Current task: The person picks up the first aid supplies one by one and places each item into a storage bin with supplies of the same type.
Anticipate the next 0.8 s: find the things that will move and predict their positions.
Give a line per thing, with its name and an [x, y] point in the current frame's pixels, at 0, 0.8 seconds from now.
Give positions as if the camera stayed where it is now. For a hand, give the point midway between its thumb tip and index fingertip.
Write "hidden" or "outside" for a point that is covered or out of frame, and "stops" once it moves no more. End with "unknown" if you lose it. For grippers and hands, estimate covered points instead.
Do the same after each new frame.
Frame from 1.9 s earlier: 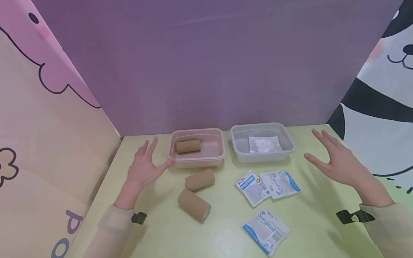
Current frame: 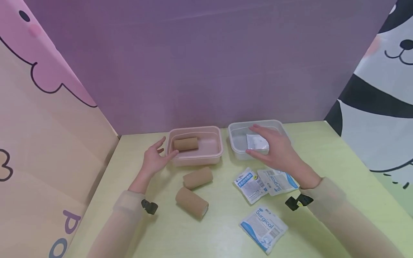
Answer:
right hand: [255, 140] [234, 149]

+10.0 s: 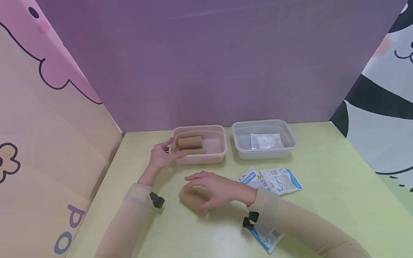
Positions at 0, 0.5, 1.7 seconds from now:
tan bandage roll: [195, 201] [195, 200] [198, 191]

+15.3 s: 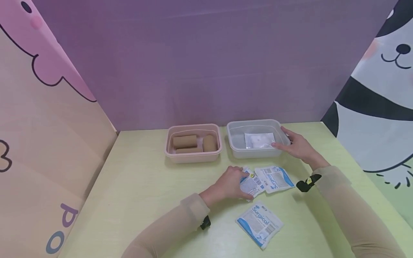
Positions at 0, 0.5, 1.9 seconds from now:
small blue and white packet with yellow dot: [250, 183] [246, 182] [240, 149]
left hand: [258, 184] [252, 183] [243, 152]

